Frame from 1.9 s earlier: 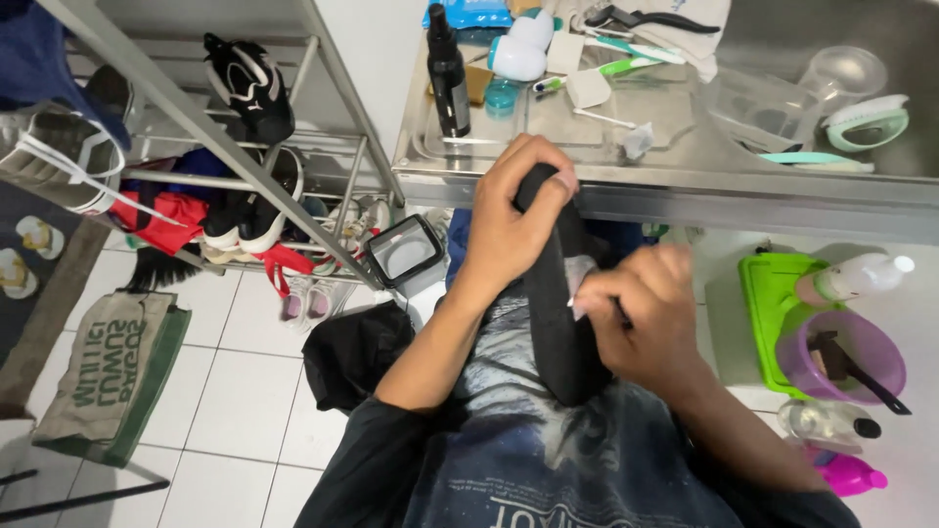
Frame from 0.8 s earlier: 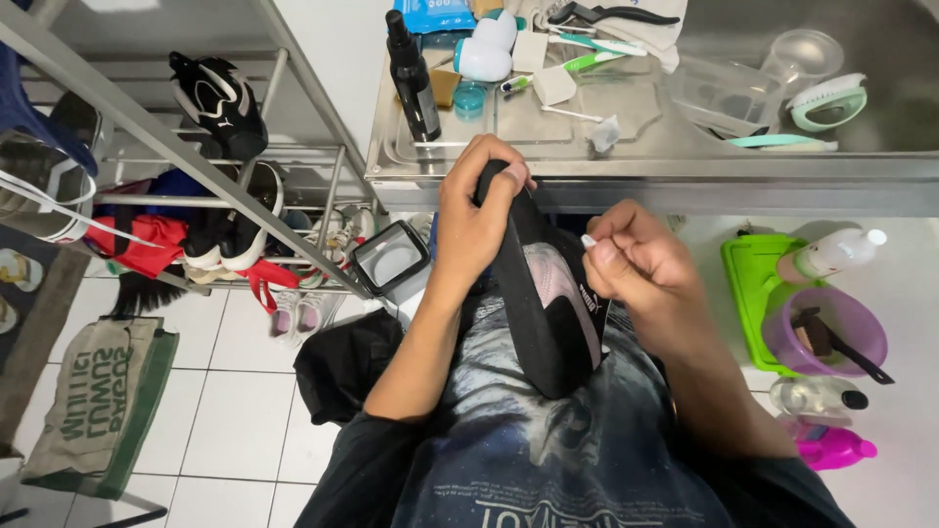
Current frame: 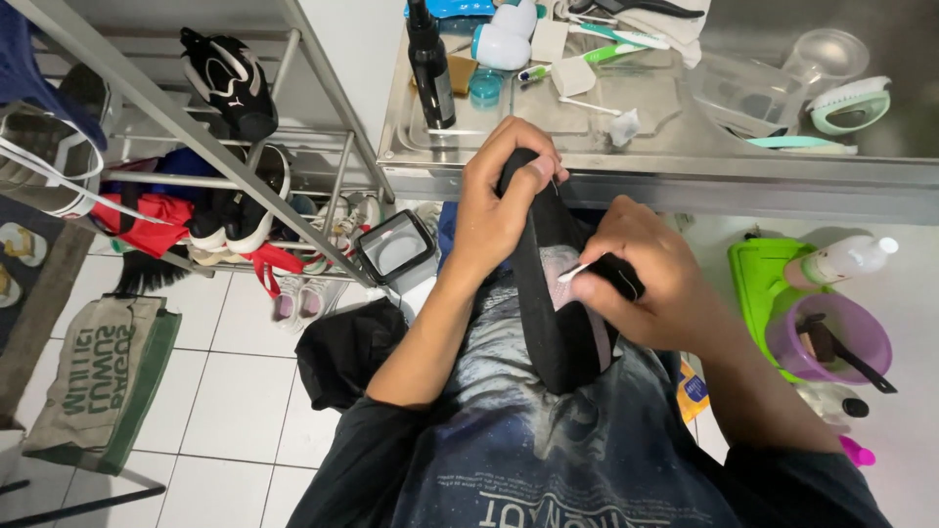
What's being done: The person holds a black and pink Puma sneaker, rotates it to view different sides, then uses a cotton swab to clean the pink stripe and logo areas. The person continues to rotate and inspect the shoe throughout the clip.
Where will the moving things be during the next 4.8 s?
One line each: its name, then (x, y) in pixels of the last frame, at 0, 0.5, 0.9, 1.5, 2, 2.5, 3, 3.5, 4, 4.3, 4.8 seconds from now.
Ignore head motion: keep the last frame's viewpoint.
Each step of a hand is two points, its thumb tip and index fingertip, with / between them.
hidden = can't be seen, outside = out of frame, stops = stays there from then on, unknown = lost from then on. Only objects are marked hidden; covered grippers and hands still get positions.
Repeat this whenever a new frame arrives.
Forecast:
white cotton swab: (577, 271) (557, 288) hidden hidden hidden (572, 279) (568, 291) (567, 302) (613, 268) (573, 272) (566, 265)
left hand: (550, 155)/(560, 170) (550, 156)/(560, 174) (556, 161)/(563, 180) (549, 158)/(556, 177) (552, 157)/(562, 179) (534, 168)/(543, 188) (512, 199)/(524, 213) (524, 195)/(535, 210) (532, 163)/(546, 177) (552, 161)/(564, 175) (556, 164)/(569, 177)
right hand: (575, 275)/(578, 255) (556, 274)/(575, 279) (564, 278)/(576, 279) (562, 270)/(584, 277) (567, 272)/(580, 277) (580, 265)/(594, 268) (573, 279)/(593, 294) (572, 289)/(594, 303) (604, 269)/(600, 264) (582, 263)/(572, 265) (575, 264)/(565, 260)

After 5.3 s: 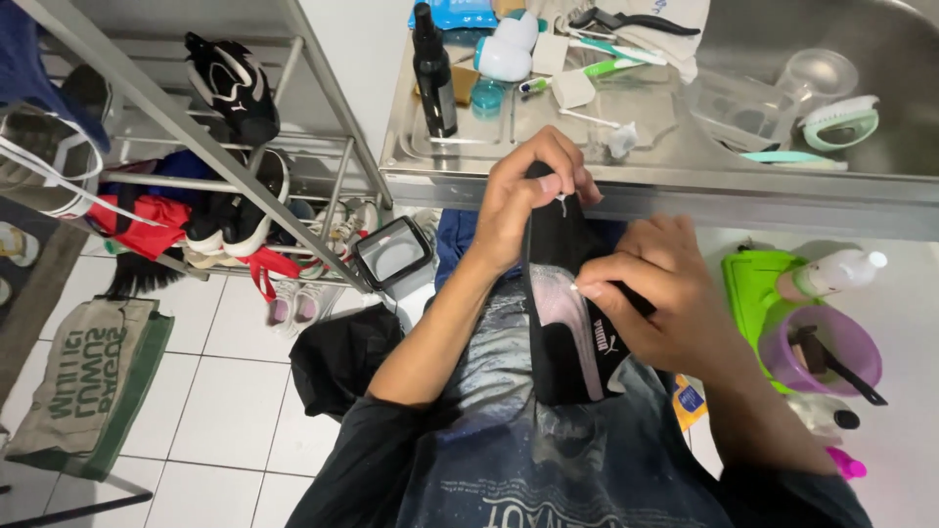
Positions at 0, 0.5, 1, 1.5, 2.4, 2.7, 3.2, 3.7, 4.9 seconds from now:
black and pink Puma sneaker: (569, 290) (573, 292) (571, 293) (569, 287) (572, 287) (575, 286) (577, 281) (581, 286) (553, 214)
white cotton swab: (577, 286) (567, 277) (573, 287) (567, 275) (592, 318) (595, 322) (600, 313) (654, 289) (691, 265)
left hand: (559, 175)/(572, 189) (567, 176)/(579, 190) (560, 171)/(572, 186) (558, 167)/(570, 183) (557, 167)/(567, 184) (556, 163)/(565, 183) (562, 160)/(571, 176) (561, 161)/(571, 177) (469, 292)/(384, 207)
right hand: (584, 280)/(572, 275) (587, 275)/(570, 275) (583, 273)/(569, 276) (587, 274)/(568, 279) (600, 311)/(593, 318) (600, 320)/(601, 327) (604, 316)/(602, 314) (644, 298)/(639, 295) (681, 260)/(685, 256)

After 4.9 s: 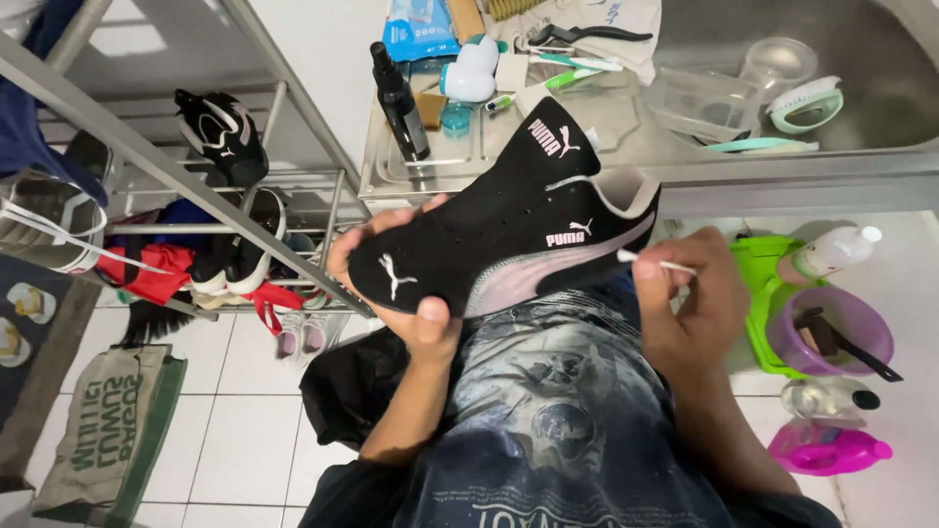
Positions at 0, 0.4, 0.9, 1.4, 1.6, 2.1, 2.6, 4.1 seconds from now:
black and pink Puma sneaker: (514, 227) (514, 225) (534, 225) (540, 227) (537, 231) (541, 225) (541, 225) (578, 166)
white cotton swab: (656, 263) (656, 241) (612, 272) (600, 291) (620, 275) (618, 284) (614, 296) (730, 140)
left hand: (440, 309)/(356, 237) (500, 339)/(390, 282) (530, 326)/(426, 283) (544, 329)/(437, 299) (541, 336)/(434, 306) (545, 333)/(435, 304) (548, 330)/(439, 298) (499, 197)/(462, 141)
right hand: (644, 259)/(649, 255) (644, 229)/(645, 227) (600, 256)/(600, 252) (586, 277)/(582, 272) (602, 267)/(598, 263) (597, 270)/(601, 275) (596, 269)/(600, 269) (765, 126)/(750, 85)

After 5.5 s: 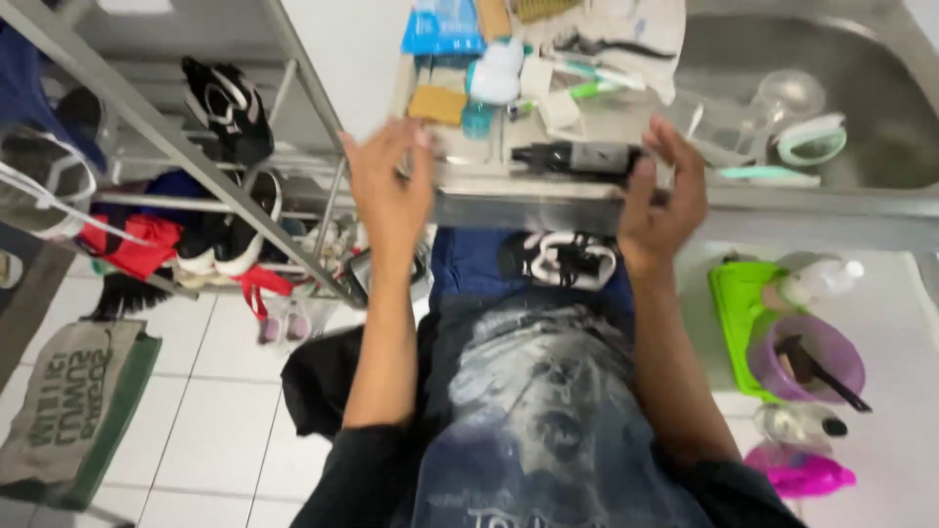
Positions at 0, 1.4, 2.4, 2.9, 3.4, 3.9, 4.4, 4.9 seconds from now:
black and pink Puma sneaker: (560, 261) (616, 236) (575, 219) (499, 284) (536, 276) (558, 187) (568, 172) (518, 221)
white cotton swab: hidden (778, 222) (753, 221) (738, 221) (716, 228) hidden hidden hidden
left hand: (431, 144)/(436, 152) (512, 211)/(512, 182) (439, 179)/(426, 134) (487, 181)/(583, 159) (467, 167)/(489, 152) (445, 175)/(396, 168) (491, 178)/(442, 142) (500, 196)/(583, 198)
right hand: (644, 164)/(656, 132) (803, 286)/(770, 204) (789, 275)/(766, 187) (662, 288)/(719, 218) (689, 269)/(704, 206) (745, 278)/(731, 186) (690, 323)/(734, 206) (728, 253)/(758, 166)

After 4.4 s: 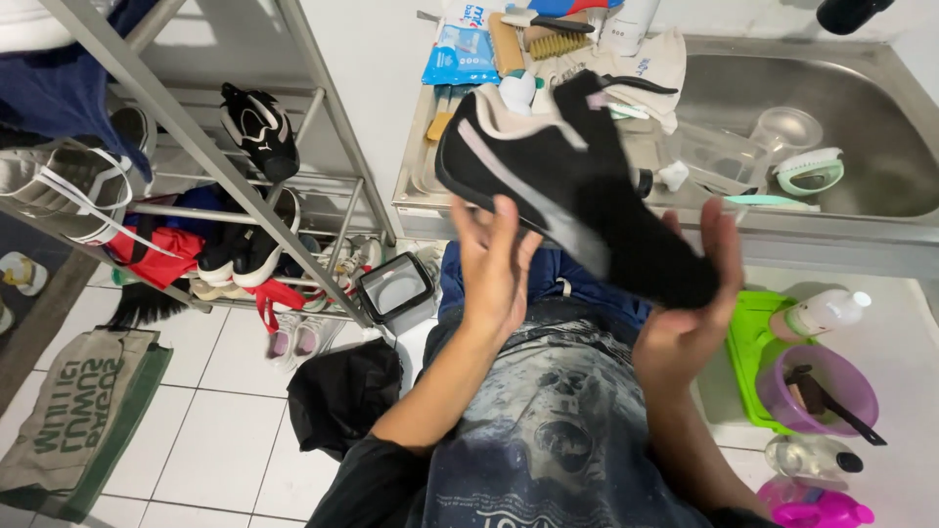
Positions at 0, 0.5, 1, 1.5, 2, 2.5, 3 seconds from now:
black and pink Puma sneaker: (572, 191) (525, 237) (604, 261) (632, 213) (584, 216) (579, 224) (585, 234)
left hand: (502, 195)/(457, 163) (510, 213)/(587, 216) (534, 238)/(576, 228) (544, 245)/(486, 184) (483, 241)/(534, 210) (470, 253)/(529, 222) (495, 283)/(511, 210)
right hand: (685, 331)/(727, 224) (720, 266)/(748, 188) (808, 242)/(783, 187) (816, 248)/(817, 191) (770, 253)/(763, 180) (766, 257)/(764, 177) (773, 270)/(773, 199)

